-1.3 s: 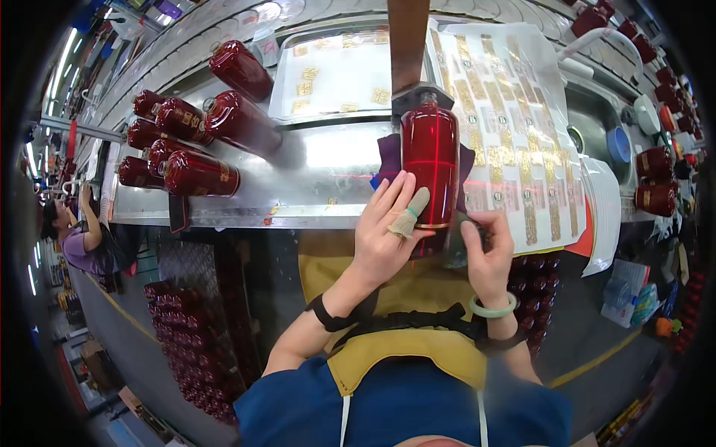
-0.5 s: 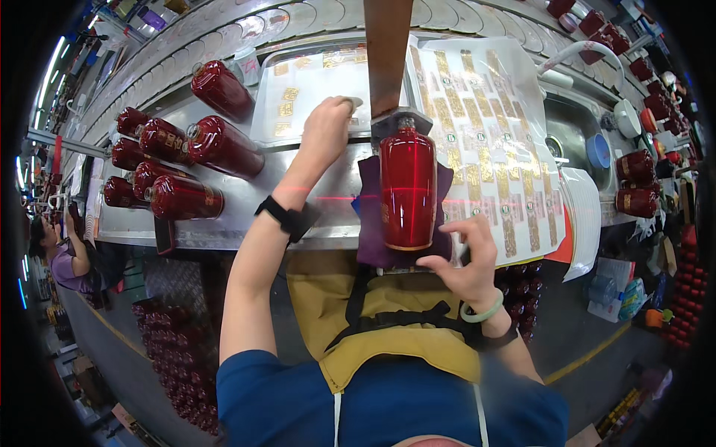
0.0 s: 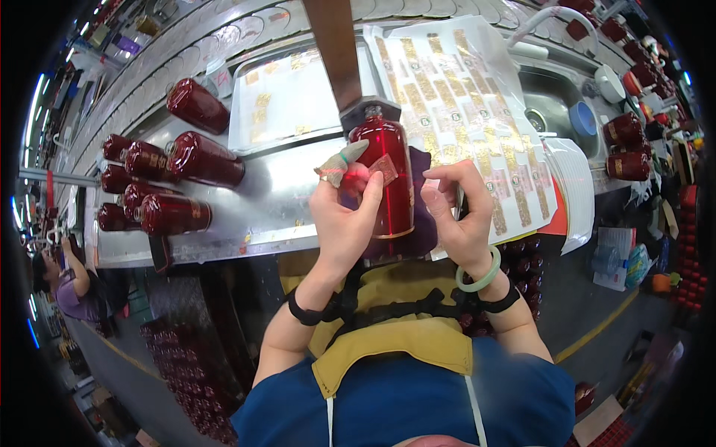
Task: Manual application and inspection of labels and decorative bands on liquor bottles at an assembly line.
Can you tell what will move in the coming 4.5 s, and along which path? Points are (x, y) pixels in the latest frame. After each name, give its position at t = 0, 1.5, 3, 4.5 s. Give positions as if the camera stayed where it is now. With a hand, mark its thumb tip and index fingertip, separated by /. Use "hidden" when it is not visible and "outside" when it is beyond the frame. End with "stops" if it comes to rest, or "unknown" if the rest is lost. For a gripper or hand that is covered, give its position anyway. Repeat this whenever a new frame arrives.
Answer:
red liquor bottle with gold lettering: hidden (524, 360) (303, 279) (291, 265)
dark green scraper card: (450, 199) (493, 254) (372, 313) hidden
left hand: (373, 178)/(361, 150) (531, 358)/(532, 340) (276, 255)/(296, 238) (263, 278)/(291, 244)
right hand: (420, 194)/(427, 180) (489, 236)/(494, 230) (324, 287)/(317, 247) (336, 251)/(321, 260)

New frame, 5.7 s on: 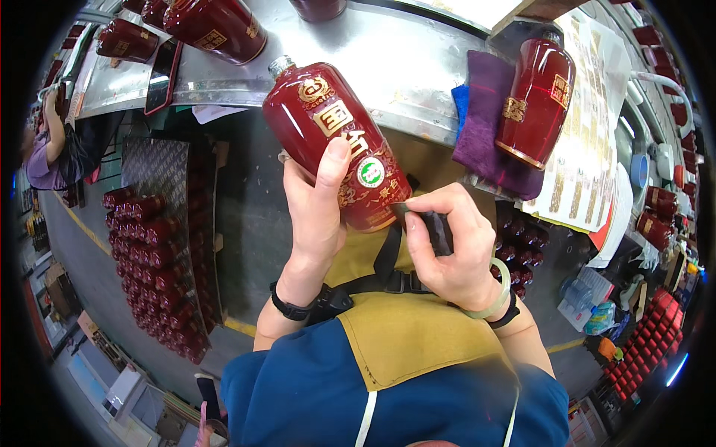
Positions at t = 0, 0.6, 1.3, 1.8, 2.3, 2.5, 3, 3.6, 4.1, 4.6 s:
red liquor bottle with gold lettering: (336, 145) (336, 148) (339, 148) (348, 150) (353, 150) (360, 150) (330, 128) (368, 79) (375, 69) (407, 78)
dark green scraper card: (431, 228) (438, 237) (441, 206) (417, 228) (489, 202) (474, 162) (408, 38) (426, 31) stops
left hand: (338, 141)/(335, 123) (313, 144)/(332, 124) (312, 140)/(335, 122) (316, 135)/(349, 118) (312, 131)/(364, 115) (302, 128)/(376, 109) (269, 118)/(342, 86) (310, 61)/(377, 53) (327, 48)/(382, 47) (370, 46)/(424, 54)
right hand: (410, 217)/(414, 205) (418, 220)/(424, 208) (427, 201)/(436, 182) (429, 259)/(423, 245) (478, 208)/(502, 192) (484, 172)/(487, 139) (405, 86)/(419, 32) unknown

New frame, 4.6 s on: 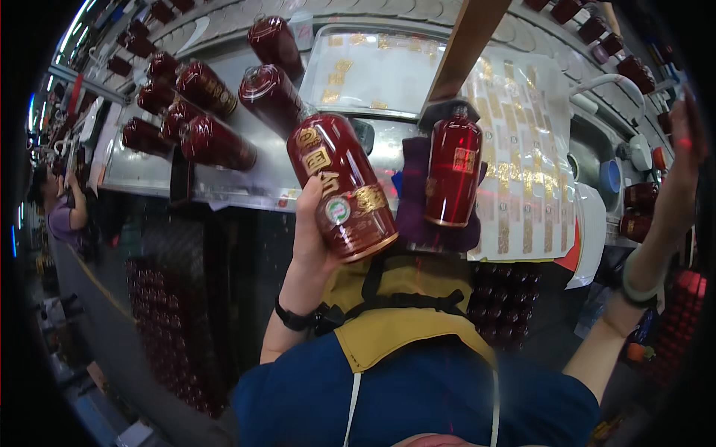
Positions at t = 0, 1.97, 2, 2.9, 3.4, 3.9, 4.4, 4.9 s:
red liquor bottle with gold lettering: (341, 184) (355, 206) (354, 207) (353, 207) (348, 209) (340, 212) (335, 215) (335, 217)
left hand: (311, 172)/(357, 160) (325, 191)/(366, 179) (322, 192)/(366, 177) (319, 195)/(370, 174) (299, 204)/(369, 175) (280, 212)/(362, 173) (278, 220)/(356, 172) (285, 224)/(358, 174)

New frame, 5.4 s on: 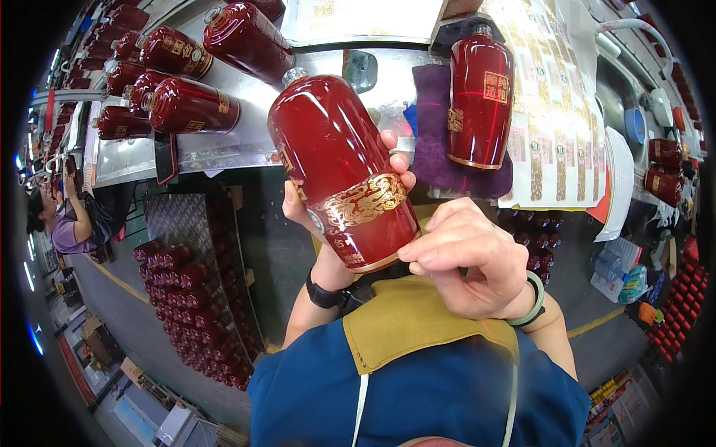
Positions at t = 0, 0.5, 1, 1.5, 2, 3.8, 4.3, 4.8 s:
red liquor bottle with gold lettering: (341, 172) (332, 171) (331, 170) (334, 168) (336, 164) (435, 167) (469, 161) (468, 155)
left hand: (272, 186)/(362, 115) (268, 184)/(357, 117) (276, 186)/(357, 139) (333, 156)/(347, 145) (334, 153)/(344, 145) (370, 234)/(375, 153) (431, 256)/(367, 169) (438, 252)/(377, 184)
right hand: (412, 264)/(421, 259) (410, 263)/(422, 258) (396, 269)/(407, 259) (395, 261)/(407, 261) (389, 259)/(401, 259) (532, 106)/(444, 60) (582, 131)/(494, 71) (582, 130)/(496, 71)

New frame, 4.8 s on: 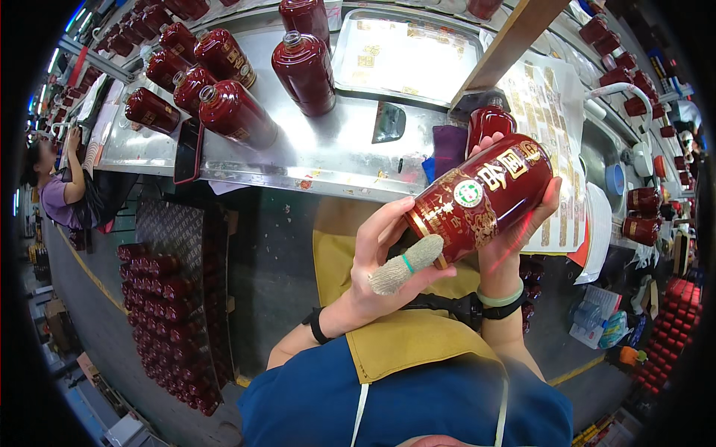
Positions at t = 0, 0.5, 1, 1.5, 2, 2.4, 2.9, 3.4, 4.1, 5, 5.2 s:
red liquor bottle with gold lettering: (481, 198) (486, 199) (481, 200) (478, 196) (482, 197) (474, 197) (476, 200) (473, 199) (470, 200) (399, 179) (396, 178)
left hand: (451, 275)/(420, 209) (446, 274)/(411, 201) (437, 260)/(415, 194) (439, 256)/(433, 214) (443, 263)/(417, 190) (436, 255)/(424, 198) (438, 261)/(410, 187) (437, 257)/(425, 205) (423, 257)/(405, 191) (386, 243)/(343, 188) (385, 242)/(340, 188)
right hand: (566, 180)/(504, 136) (567, 184)/(508, 137) (563, 189)/(526, 156) (545, 194)/(521, 157) (546, 195)/(525, 159) (540, 182)/(519, 155) (542, 196)/(530, 161) (541, 192)/(526, 164) (541, 187)/(523, 160) (449, 137)/(423, 134) (443, 137)/(421, 132)

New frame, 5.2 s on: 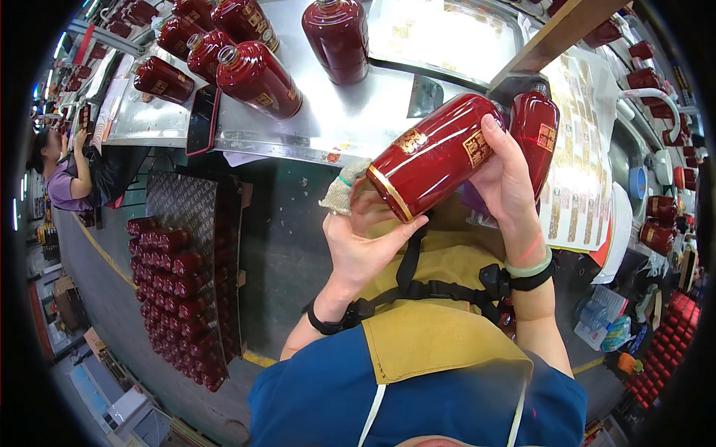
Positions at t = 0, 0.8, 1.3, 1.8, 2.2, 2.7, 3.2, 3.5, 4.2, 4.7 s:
red liquor bottle with gold lettering: (436, 156) (372, 139) (398, 147) (419, 154) (421, 155) (421, 153) (425, 156) (425, 157) (428, 163) (430, 163)
small metal blade: hidden (437, 137) (497, 147) (404, 201) (383, 198) stops
left hand: (419, 225)/(374, 162) (388, 212)/(303, 174) (403, 213)/(342, 169) (424, 222)/(369, 168) (421, 225)/(372, 167) (419, 226)/(372, 169) (423, 230)/(378, 169) (422, 227)/(377, 170) (422, 227)/(374, 170) (420, 221)/(374, 168)
right hand: (489, 117)/(464, 109) (435, 143)/(448, 142) (483, 149)/(483, 128) (403, 206)/(391, 183) (397, 200)/(380, 183) (396, 201)/(377, 187) (401, 203)/(378, 189) (398, 202)/(379, 187) (403, 203)/(385, 188) (408, 203)/(391, 183)

